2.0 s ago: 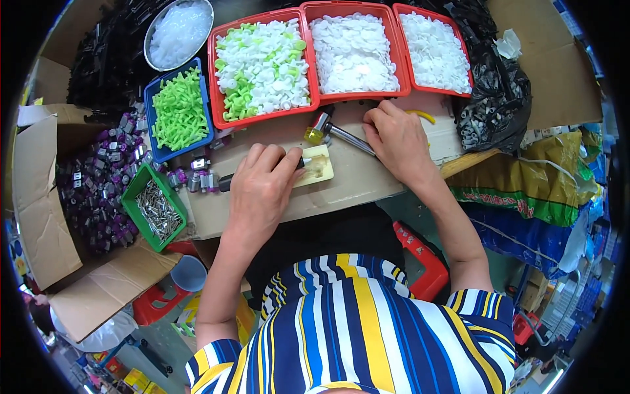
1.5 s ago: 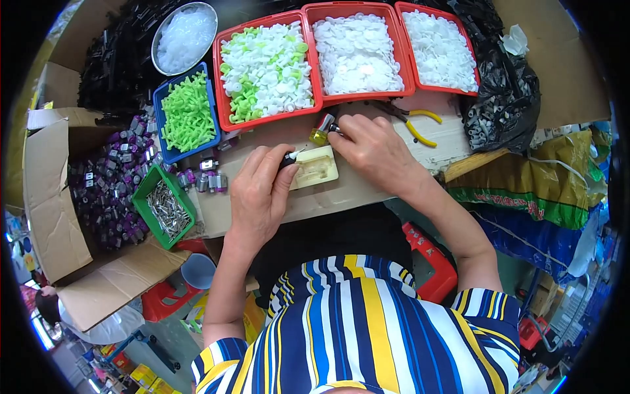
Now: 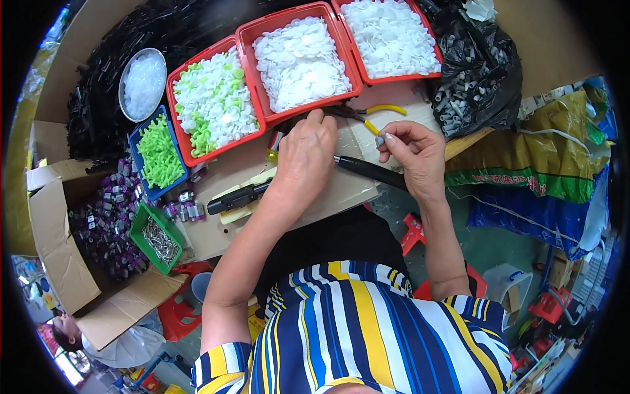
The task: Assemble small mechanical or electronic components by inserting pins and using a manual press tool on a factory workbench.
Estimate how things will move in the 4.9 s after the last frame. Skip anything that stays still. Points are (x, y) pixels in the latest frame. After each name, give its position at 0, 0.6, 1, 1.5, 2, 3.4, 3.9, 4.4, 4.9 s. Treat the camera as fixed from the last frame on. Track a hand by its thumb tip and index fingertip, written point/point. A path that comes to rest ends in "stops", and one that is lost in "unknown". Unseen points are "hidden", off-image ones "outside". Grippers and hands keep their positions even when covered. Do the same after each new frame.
black plastic assembly with white tip: (241, 196) (241, 196) (241, 196) (241, 196) (241, 196) (241, 196) (241, 196) (241, 196) (256, 192)
small grey cap: (381, 141) (383, 130) hidden hidden hidden (312, 189) (309, 192) (313, 194) (313, 177)
left hand: (320, 142)/(323, 135) (328, 136)/(322, 133) (317, 142)/(313, 140) (284, 170)/(281, 174) (274, 180)/(272, 183) (301, 194)/(294, 196) (303, 199)/(289, 193) (298, 204)/(287, 191) (259, 201)/(251, 181)
right hand: (384, 137)/(380, 131) (386, 126)/(383, 121) (383, 132)/(383, 122) (357, 140)/(358, 131) (362, 135)/(358, 124) (319, 188)/(315, 182) (315, 192)/(312, 183) (318, 194)/(309, 185) (321, 176)/(314, 164)

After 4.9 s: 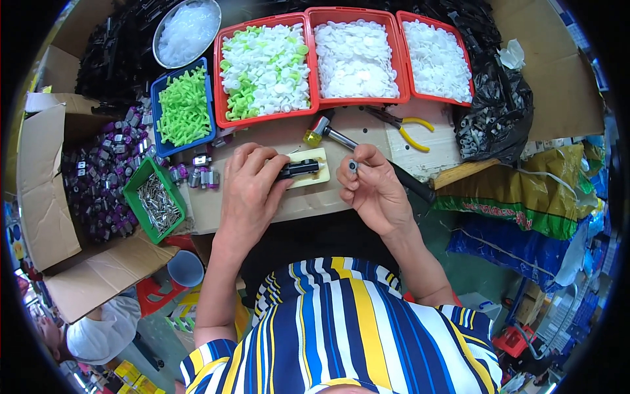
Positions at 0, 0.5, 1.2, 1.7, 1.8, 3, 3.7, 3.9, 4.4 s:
black plastic assembly with white tip: (285, 170) (280, 172) (297, 175) (290, 175) (290, 174) (288, 200) (282, 205) (278, 209) (276, 209)
small grey cap: (352, 166) (345, 166) (335, 177) (335, 183) (334, 183) (336, 184) (326, 178) (323, 177) (318, 175)
left hand: (283, 181)/(283, 158) (307, 175)/(298, 162) (332, 185)/(326, 169) (327, 190)/(323, 176) (327, 190)/(324, 176) (292, 177)/(304, 177) (267, 171)/(306, 171) (265, 172)/(305, 171) (263, 166)/(297, 157)
right hand: (362, 166)/(355, 155) (359, 165)/(341, 156) (346, 175)/(327, 169) (337, 189)/(332, 172) (336, 190)/(332, 173) (338, 188)/(335, 174) (331, 181)/(324, 169) (330, 180)/(324, 170) (323, 178)/(318, 169)

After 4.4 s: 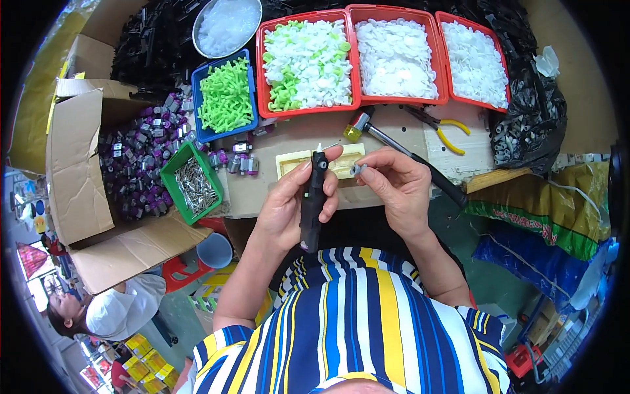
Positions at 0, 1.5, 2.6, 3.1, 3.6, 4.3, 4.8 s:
black plastic assembly with white tip: (314, 200) (331, 209) (333, 208) (335, 211) (335, 205) (339, 206) (334, 193)
small grey cap: (356, 169) (351, 176) (353, 176) (353, 176) (356, 169) (353, 161) (350, 155)
left hand: (303, 157)/(336, 151) (333, 172)/(350, 165) (343, 173)/(357, 175) (345, 173)/(359, 182) (346, 162)/(360, 173) (351, 168)/(364, 179) (333, 150)/(358, 158)
right hand: (360, 173)/(357, 164) (360, 180)/(360, 170) (363, 183)/(366, 177) (364, 182)/(365, 179) (369, 175)/(371, 168) (373, 182)/(367, 174) (361, 168)/(373, 162)

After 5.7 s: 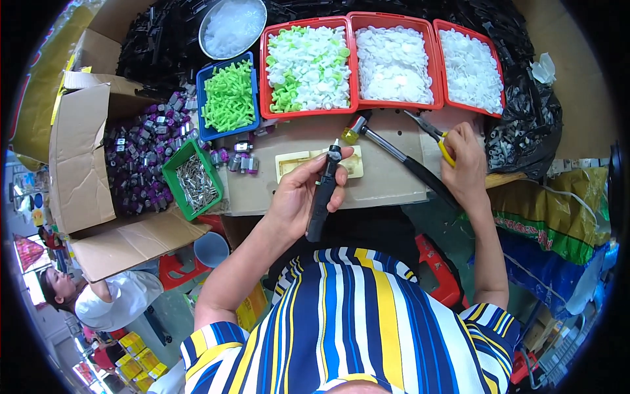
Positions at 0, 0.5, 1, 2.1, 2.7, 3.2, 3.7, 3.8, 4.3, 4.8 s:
black plastic assembly with white tip: (324, 192) (328, 196) (330, 196) (331, 205) (315, 203) (315, 206) (304, 242) (298, 246) (247, 258) hidden
small grey cap: (335, 155) (340, 158) (342, 157) (351, 167) (349, 182) hidden hidden hidden hidden hidden
yellow-handled pliers: (439, 137) (388, 165) (384, 169) (379, 175) (378, 172) (370, 169) (358, 206) (352, 205) (435, 145) (440, 134)
left hand: (316, 153)/(349, 149) (322, 156)/(351, 155) (325, 156)/(352, 152) (337, 161)/(360, 163) (341, 169)/(347, 188) (332, 169)/(349, 180) (328, 207)/(330, 226) (321, 213)/(322, 233) (251, 257)/(249, 246) (202, 80)/(197, 72)
right hand: (447, 156)/(447, 147) (408, 185)/(396, 165) (398, 186)/(394, 170) (399, 184)/(393, 175) (401, 158)/(402, 157) (393, 158)/(387, 152) (374, 180)/(373, 180) (369, 185)/(367, 184) (443, 155)/(433, 138) (443, 147)/(441, 124)

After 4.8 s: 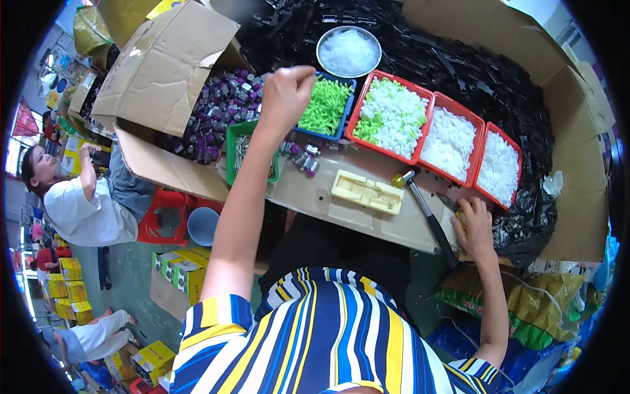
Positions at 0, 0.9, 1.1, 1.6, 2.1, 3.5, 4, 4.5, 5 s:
black plastic half shell: hidden (329, 54) (379, 164) (363, 187) (354, 182) (352, 182) (357, 185) stops
left hand: (311, 79)/(308, 70) (312, 71)/(311, 60) (343, 171)/(354, 162) (347, 204)/(355, 192) (343, 206)/(351, 191) (329, 186)/(336, 179) (323, 184)/(323, 172) (341, 200)/(346, 186) (343, 199)/(347, 185)
right hand: (456, 221)/(461, 202) (451, 205)/(451, 186) (408, 196)/(408, 172) (390, 213)/(385, 200) (363, 188)/(359, 175) (343, 198)/(346, 175) (354, 193)/(359, 179) (354, 194)/(358, 182) (373, 157)/(372, 147)

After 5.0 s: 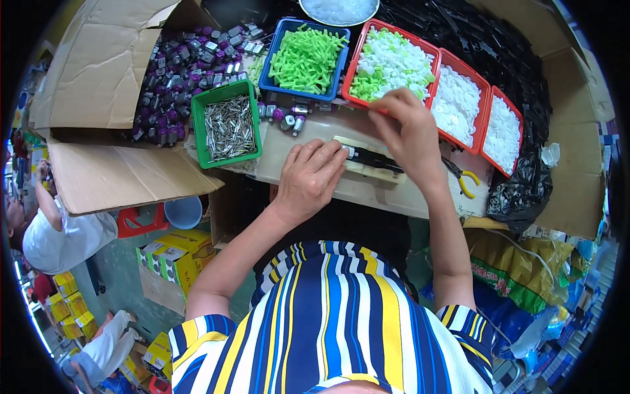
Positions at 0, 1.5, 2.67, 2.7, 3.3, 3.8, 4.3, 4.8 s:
small green plastic gear: hidden hidden (339, 162) (340, 162) (345, 167) (358, 159) (362, 158) (368, 158)
left hand: (339, 167)/(343, 152) (242, 127)/(241, 124) (336, 170)/(331, 156) (339, 171)/(333, 153) (347, 179)/(347, 158) (346, 181)/(351, 162) (353, 185)/(361, 165) (353, 186)/(361, 168)
right hand: (374, 118)/(372, 107) (379, 81)/(378, 78) (348, 161)/(352, 154) (349, 163)/(352, 156) (353, 171)/(354, 164) (368, 158)/(368, 152) (370, 159)/(371, 153) (374, 159)/(377, 152)

